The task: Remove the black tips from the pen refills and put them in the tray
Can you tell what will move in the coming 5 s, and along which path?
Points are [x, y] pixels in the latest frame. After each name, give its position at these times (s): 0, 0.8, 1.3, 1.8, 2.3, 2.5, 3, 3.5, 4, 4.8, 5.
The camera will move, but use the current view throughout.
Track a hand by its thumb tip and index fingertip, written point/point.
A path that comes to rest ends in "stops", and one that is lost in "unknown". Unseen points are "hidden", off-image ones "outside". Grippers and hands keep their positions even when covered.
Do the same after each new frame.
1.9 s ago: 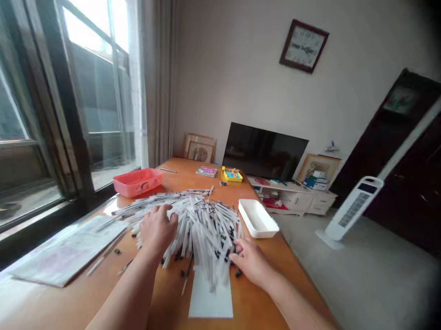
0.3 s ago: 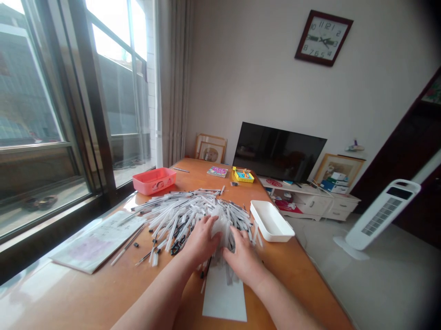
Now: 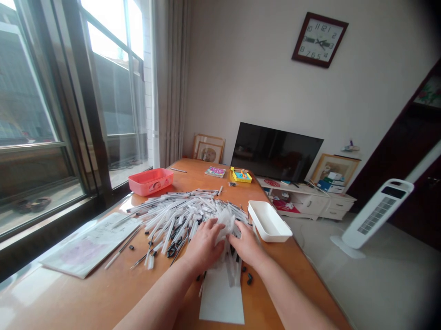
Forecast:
left hand: [220, 243]/[226, 228] [230, 261]/[230, 233] [222, 245]/[217, 223] [207, 228]/[201, 214] [197, 221]/[191, 211] [201, 221]/[197, 213] [212, 229]/[204, 216] [213, 238]/[206, 218] [200, 225]/[197, 213] [219, 243]/[218, 223] [212, 238]/[214, 221]
right hand: [230, 235]/[233, 221] [227, 213]/[223, 205] [235, 218]/[231, 207] [247, 243]/[241, 233] [221, 244]/[216, 230] [215, 238]/[209, 227] [223, 214]/[219, 209] [225, 221]/[224, 221] [236, 232]/[231, 226] [231, 262]/[233, 239] [228, 256]/[230, 235]

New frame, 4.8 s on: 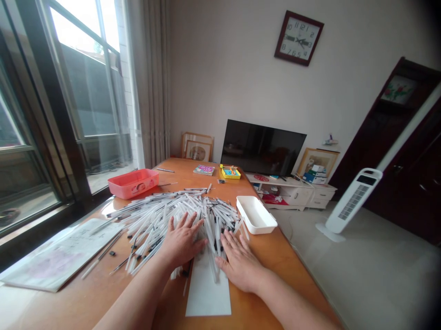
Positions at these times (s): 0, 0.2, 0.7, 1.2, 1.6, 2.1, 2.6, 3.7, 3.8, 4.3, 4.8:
single translucent pen tube: hidden hidden hidden hidden hidden hidden hidden hidden hidden [252, 246] [238, 231]
left hand: [205, 240]/[205, 221] [199, 236]/[201, 220] [212, 242]/[213, 225] [202, 232]/[205, 219] [190, 217]/[192, 210] [193, 222]/[195, 215] [196, 241]/[211, 226] [200, 236]/[212, 229] [200, 236]/[212, 230] [201, 234]/[210, 230] [185, 221]/[192, 216]
right hand: [217, 257]/[220, 235] [214, 252]/[217, 232] [233, 242]/[233, 231] [241, 240]/[237, 237] [239, 269]/[241, 266] [228, 236]/[229, 235] [234, 220]/[231, 221] [217, 252]/[225, 251] [220, 250]/[224, 250] [255, 257]/[261, 268] [235, 240]/[238, 246]

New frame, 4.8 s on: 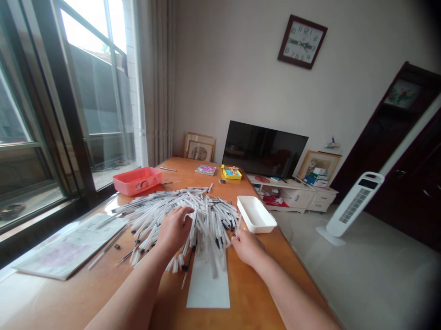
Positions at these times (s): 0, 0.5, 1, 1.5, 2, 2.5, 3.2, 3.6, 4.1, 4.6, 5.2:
pile of translucent pen tubes and refills: [187, 223] [188, 225] [188, 225] [180, 226] [178, 222] [179, 221] [178, 222] [177, 224] [182, 225] stops
single translucent pen tube: [238, 229] [236, 240] [233, 243] [223, 209] [232, 243] [235, 240] [236, 241] [235, 243] hidden hidden hidden
left hand: [187, 217]/[194, 213] [178, 209]/[181, 202] [145, 210]/[146, 203] [147, 266]/[152, 262] [158, 250]/[154, 236] [162, 255]/[159, 241] [176, 271]/[176, 247] [172, 272]/[179, 247] [165, 259]/[169, 245] [100, 265]/[105, 259] [148, 250]/[149, 242]
right hand: [235, 237]/[238, 244] [239, 239]/[242, 246] [205, 268]/[205, 263] [216, 224]/[215, 220] [183, 225]/[182, 219] [197, 225]/[196, 217] [195, 229]/[193, 221] [191, 232]/[187, 224] [215, 236]/[211, 229] [226, 228]/[223, 223] [229, 226]/[225, 222]

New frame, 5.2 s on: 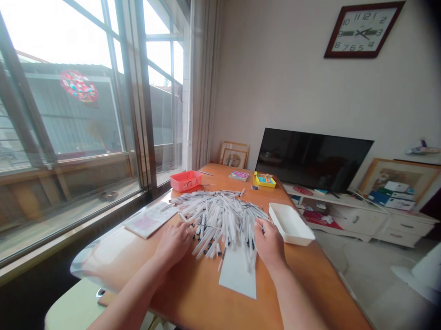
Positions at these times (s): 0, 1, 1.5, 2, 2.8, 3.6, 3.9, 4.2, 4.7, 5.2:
left hand: [194, 230]/[193, 226] [223, 250]/[216, 217] [224, 233]/[218, 216] [241, 231]/[236, 215] [240, 212]/[237, 205] [228, 222]/[232, 215] [223, 218]/[229, 209] [224, 218]/[227, 205] [257, 221]/[256, 217] [240, 223]/[242, 217]
right hand: [259, 225]/[255, 221] [267, 220]/[265, 216] [279, 219]/[276, 218] [269, 222]/[265, 223] [267, 220]/[263, 222] [262, 224]/[259, 225] [263, 224]/[260, 224] [263, 223]/[260, 224] [267, 220]/[263, 219] [269, 219]/[265, 219]

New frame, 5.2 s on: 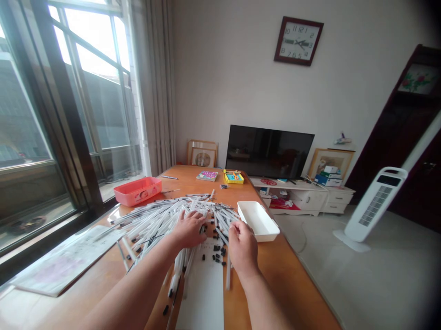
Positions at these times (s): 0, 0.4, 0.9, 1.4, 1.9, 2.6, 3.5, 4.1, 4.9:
pile of translucent pen tubes and refills: [183, 230] [183, 230] [180, 229] [181, 230] [181, 230] [179, 233] [180, 234] [176, 232] [174, 230]
single translucent pen tube: hidden [239, 261] [239, 258] [239, 260] [239, 260] [246, 247] [242, 256] [240, 262] [227, 250]
left hand: [205, 235]/[207, 227] [193, 228]/[201, 222] [237, 226]/[236, 219] [217, 231]/[216, 227] [190, 227]/[195, 227] [245, 282]/[249, 263] [204, 243]/[209, 227] [198, 305]/[206, 260] [206, 237]/[209, 226]
right hand: [234, 227]/[231, 226] [244, 222]/[241, 220] [249, 221]/[246, 218] [249, 221]/[246, 218] [250, 221]/[247, 218] [259, 218]/[256, 217] [258, 218]/[256, 217] [238, 227]/[236, 233] [227, 238]/[231, 243]

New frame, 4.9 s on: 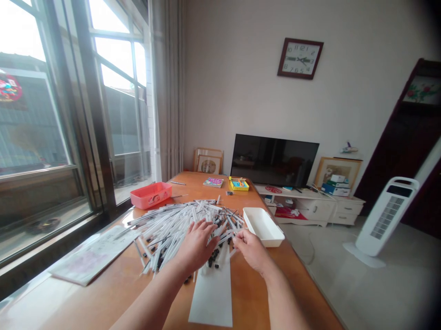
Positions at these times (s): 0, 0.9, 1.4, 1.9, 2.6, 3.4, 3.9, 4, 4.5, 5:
single translucent pen tube: [236, 251] hidden hidden hidden [239, 242] hidden hidden hidden hidden hidden
left hand: [217, 238]/[219, 228] [212, 245]/[214, 233] [211, 244]/[213, 233] [210, 243]/[213, 233] [201, 231]/[203, 224] [212, 245]/[214, 231] [210, 255]/[222, 238] [207, 250]/[218, 235] [198, 235]/[201, 232] [187, 227]/[193, 222]
right hand: [236, 240]/[240, 244] [258, 231]/[258, 234] [256, 236]/[258, 243] unknown

